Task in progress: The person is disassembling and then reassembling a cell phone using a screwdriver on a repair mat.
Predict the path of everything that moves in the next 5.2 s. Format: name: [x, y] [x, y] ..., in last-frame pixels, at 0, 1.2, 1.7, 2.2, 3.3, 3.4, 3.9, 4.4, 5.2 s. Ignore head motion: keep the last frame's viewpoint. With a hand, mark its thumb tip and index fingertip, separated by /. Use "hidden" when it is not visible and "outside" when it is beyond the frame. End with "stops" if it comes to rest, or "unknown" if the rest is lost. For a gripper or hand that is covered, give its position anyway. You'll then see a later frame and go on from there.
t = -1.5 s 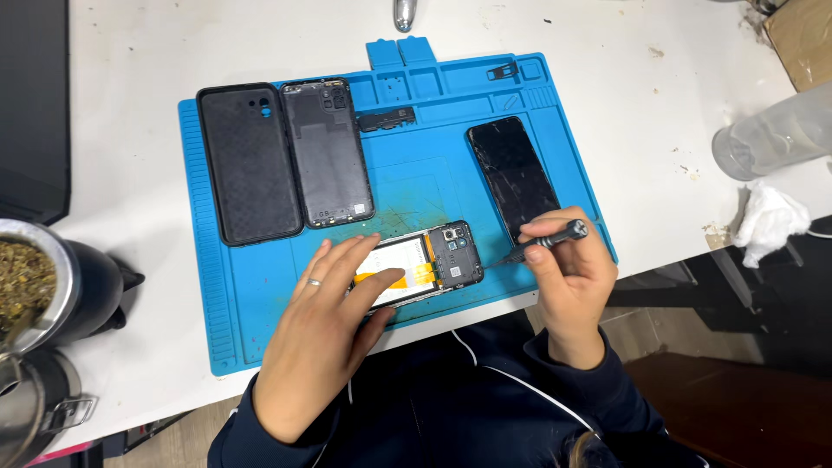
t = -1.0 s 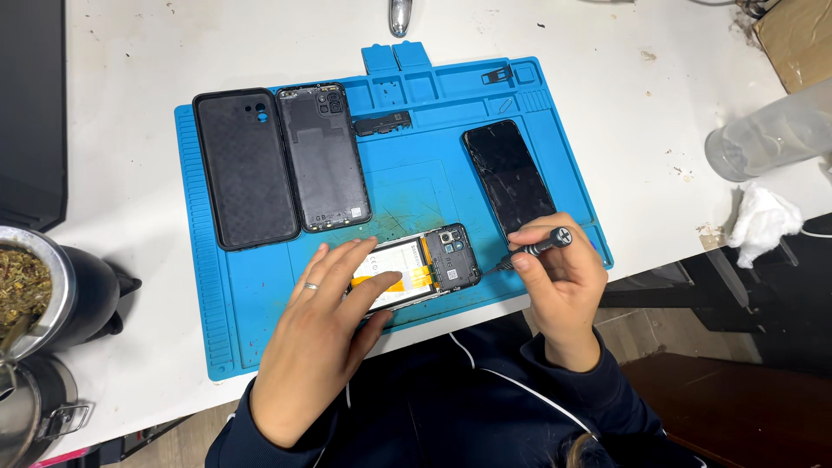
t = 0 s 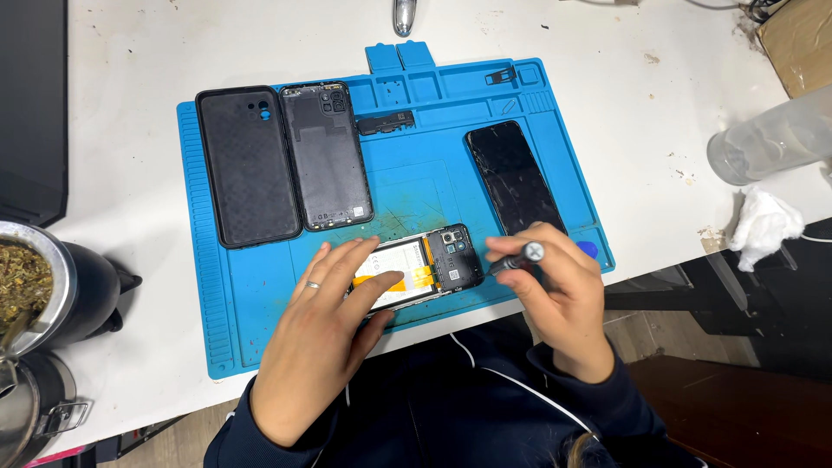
precision screwdriver: [512, 261] [503, 258] [513, 254] [505, 260] [516, 241] [520, 246] [522, 263] [511, 254] [519, 259]
right hand: [500, 273]/[493, 243] [502, 261]/[491, 239] [525, 250]/[500, 254] [506, 260]/[482, 245] [521, 240]/[517, 237] [530, 241]/[512, 244] [510, 264]/[495, 264] [512, 257]/[510, 255] [504, 259]/[519, 257]

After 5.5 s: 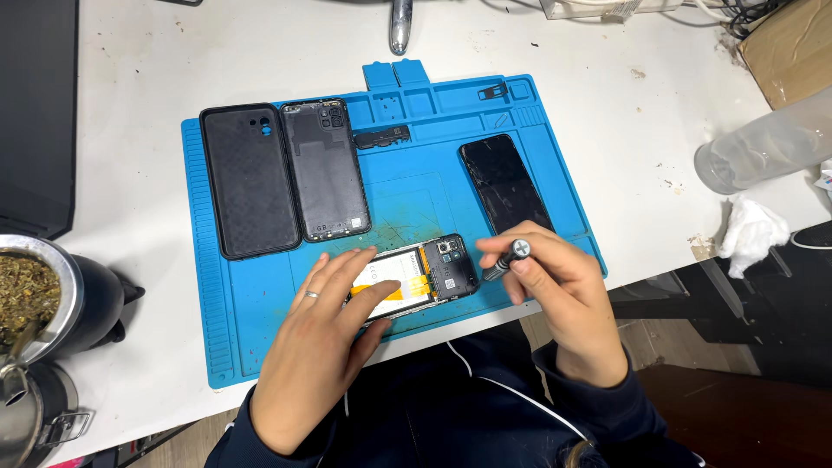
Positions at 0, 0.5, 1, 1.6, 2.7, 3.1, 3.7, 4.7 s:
right hand: [517, 256]/[482, 244] [522, 257]/[508, 262] [518, 263]/[508, 259] [501, 269]/[489, 259] [489, 272]/[480, 256] [502, 257]/[484, 252] [504, 253]/[484, 243] [507, 255]/[493, 246]

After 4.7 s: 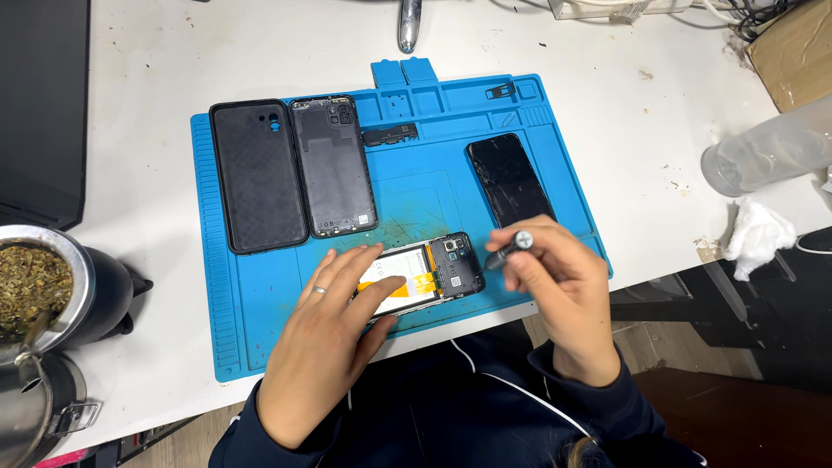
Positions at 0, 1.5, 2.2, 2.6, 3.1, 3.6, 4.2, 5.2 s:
precision screwdriver: [504, 252] [512, 256] [512, 242] [514, 245] [516, 255] [549, 236] [548, 228] [504, 345]
right hand: [514, 253]/[500, 244] [499, 258]/[491, 255] [518, 246]/[501, 215] [520, 248]/[502, 215] [513, 259]/[497, 253] [535, 233]/[528, 220] [543, 220]/[529, 218] [477, 351]/[482, 338]

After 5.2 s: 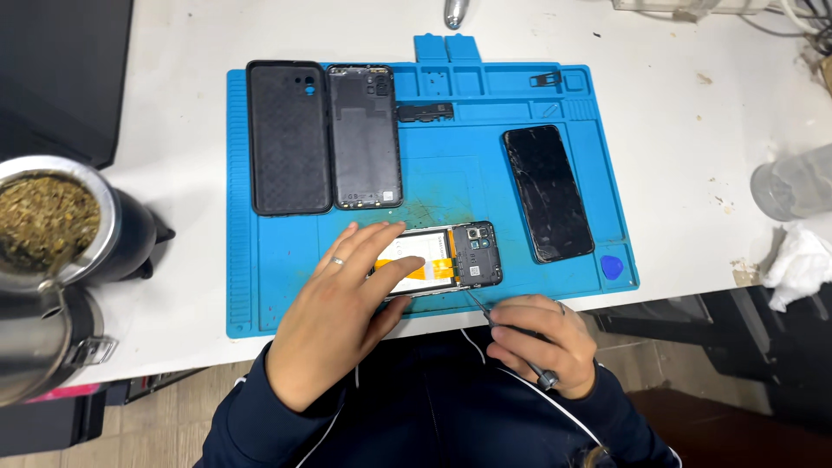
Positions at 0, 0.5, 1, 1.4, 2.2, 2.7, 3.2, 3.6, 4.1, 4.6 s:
precision screwdriver: [515, 343] [513, 343] [496, 349] [499, 346] [505, 347] [552, 340] [535, 336] [543, 335] [552, 332] [547, 330]
left hand: [409, 293]/[417, 264] [411, 293]/[419, 263] [411, 293]/[419, 263] [411, 294]/[419, 265] [461, 277]/[462, 286] [466, 278]/[459, 289] [468, 285]/[469, 280] [471, 278]/[466, 290] [429, 258]/[440, 272] [431, 64]/[434, 82]
right hand: [486, 345]/[494, 333] [485, 344]/[493, 333] [472, 350]/[484, 344] [474, 350]/[486, 341] [479, 351]/[489, 339] [532, 345]/[537, 329] [511, 340]/[516, 325] [521, 339]/[526, 322] [532, 336]/[535, 318] [527, 332]/[531, 313]

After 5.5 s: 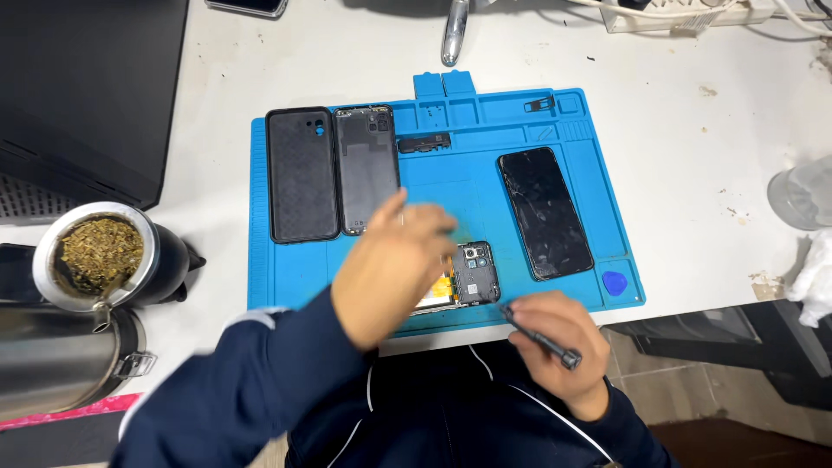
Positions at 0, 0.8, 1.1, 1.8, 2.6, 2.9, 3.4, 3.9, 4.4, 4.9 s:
precision screwdriver: [536, 337] [528, 344] [512, 356] [519, 359] [557, 352] [561, 354] [567, 354] [572, 345] [566, 319] [560, 316]
left hand: [446, 259]/[451, 261] [451, 306]/[464, 303] [454, 308]/[464, 304] [447, 306]/[465, 300] [447, 293]/[453, 303] [476, 302]/[464, 320] [443, 173]/[440, 179] [433, 150]/[435, 153] [447, 306]/[441, 243] [448, 309]/[442, 245]
right hand: [516, 335]/[517, 315] [509, 344]/[509, 325] [490, 357]/[492, 330] [500, 363]/[497, 336] [538, 353]/[530, 320] [540, 354]/[531, 321] [548, 352]/[534, 321] [547, 344]/[547, 313] [550, 318]/[542, 298] [548, 309]/[536, 300]

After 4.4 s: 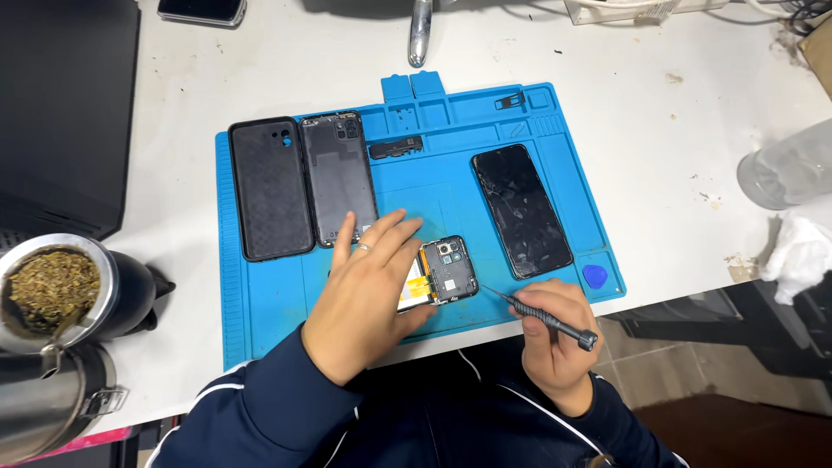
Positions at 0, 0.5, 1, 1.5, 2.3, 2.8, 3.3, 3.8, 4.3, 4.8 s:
precision screwdriver: [549, 319] [543, 316] [539, 313] [538, 316] [528, 262] [536, 261] [536, 263] [534, 270] [532, 286] [540, 272]
left hand: [431, 312]/[421, 249] [432, 315]/[422, 251] [431, 317]/[423, 253] [454, 301]/[420, 254] stops
right hand: [533, 318]/[524, 298] [531, 309]/[519, 300] [521, 307]/[514, 298] [521, 311]/[511, 300] [514, 261]/[507, 269] [523, 257]/[510, 268] [523, 259]/[511, 269] [520, 265]/[509, 273] [516, 281]/[506, 283] [528, 269]/[513, 272]

